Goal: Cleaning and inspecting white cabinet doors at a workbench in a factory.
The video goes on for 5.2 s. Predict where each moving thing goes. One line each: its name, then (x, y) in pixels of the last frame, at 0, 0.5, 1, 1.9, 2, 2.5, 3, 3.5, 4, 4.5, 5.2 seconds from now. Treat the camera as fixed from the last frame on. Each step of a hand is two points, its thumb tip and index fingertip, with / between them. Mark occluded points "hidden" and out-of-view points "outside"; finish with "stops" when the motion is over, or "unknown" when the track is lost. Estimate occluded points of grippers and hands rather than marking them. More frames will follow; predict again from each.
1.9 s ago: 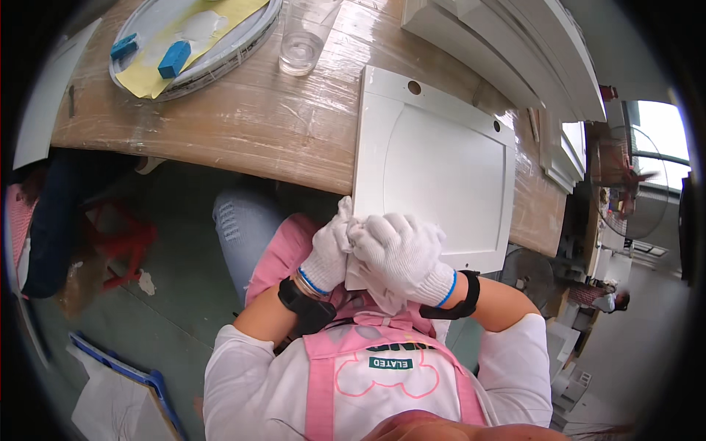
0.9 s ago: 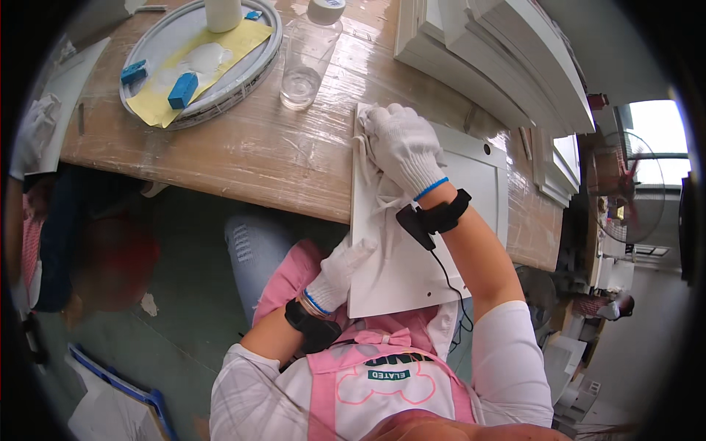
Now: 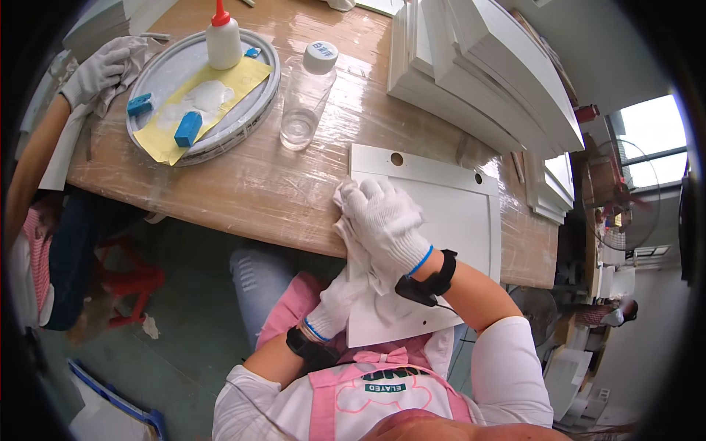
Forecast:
white wiping cloth: (355, 234) (356, 281) (449, 213) (427, 341) (427, 299) (361, 298) (495, 285) (472, 253) (481, 268) (479, 266) (492, 328)
left hand: (363, 279)/(369, 265) (367, 285)/(367, 262) (367, 285)/(374, 269) (341, 279)/(349, 271) (339, 271)/(349, 264) (323, 287)/(360, 281) (337, 297)/(344, 292) (341, 300)/(346, 292) (333, 303)/(342, 295) (334, 302)/(339, 291) (333, 293)/(338, 282)
right hand: (347, 216)/(349, 194) (341, 255)/(336, 237) (461, 172)/(466, 168) (416, 328)/(401, 322) (426, 278)/(416, 267) (362, 304)/(358, 284) (499, 278)/(505, 268) (488, 224)/(491, 214) (489, 242)/(488, 232) (488, 251)/(486, 241) (492, 322)/(491, 314)

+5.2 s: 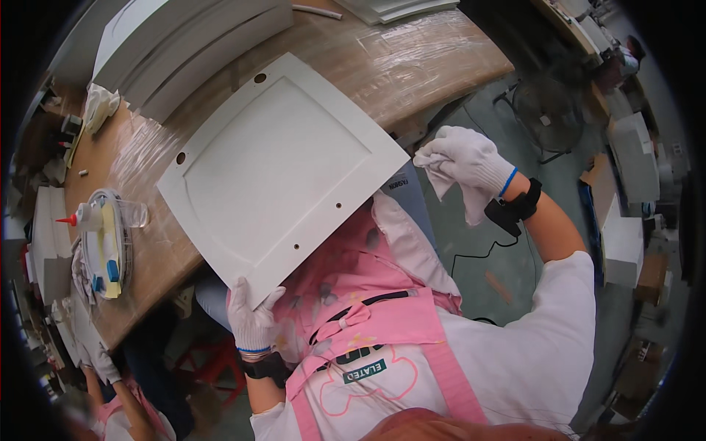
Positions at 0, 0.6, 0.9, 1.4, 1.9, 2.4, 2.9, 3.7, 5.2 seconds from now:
white cabinet door: (278, 170) (275, 169) (276, 168) (278, 164) (280, 168) (270, 170) (274, 170) (320, 173) outside
white wiping cloth: (443, 176) (376, 135) (384, 143) (360, 192) (406, 173) (285, 253) (452, 152) (464, 212) (365, 10)
left hand: (234, 280)/(243, 266) (238, 278)/(246, 264) (238, 276)/(248, 265) (240, 273)/(250, 260) (237, 271)/(252, 257) (231, 277)/(243, 268) (233, 275)/(247, 259) (228, 304)/(231, 272) (203, 224)/(203, 237)
right hand: (435, 169)/(426, 162) (395, 142)/(381, 135) (400, 145)/(386, 137) (349, 181)/(349, 174) (408, 136)/(408, 124) (259, 300)/(246, 294) (452, 108)/(438, 109) (453, 166)/(425, 162) outside

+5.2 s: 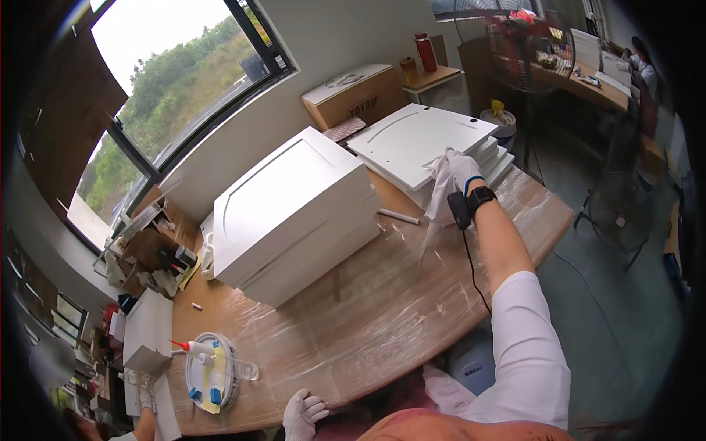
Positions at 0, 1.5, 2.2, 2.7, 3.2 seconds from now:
white wiping cloth: (439, 193) (334, 266) (327, 321) outside (425, 336)
white cabinet door: (281, 193) (264, 208) (264, 243) (323, 369) (360, 384)
left hand: (306, 390)/(304, 400) (316, 391)/(328, 387) (314, 385)/(330, 382) (306, 437)/(318, 413) (340, 434)/(355, 423)
right hand: (445, 157)/(448, 157) (307, 230)/(304, 221) (300, 253)/(303, 269) (394, 408)/(395, 416) (400, 281)/(408, 263)

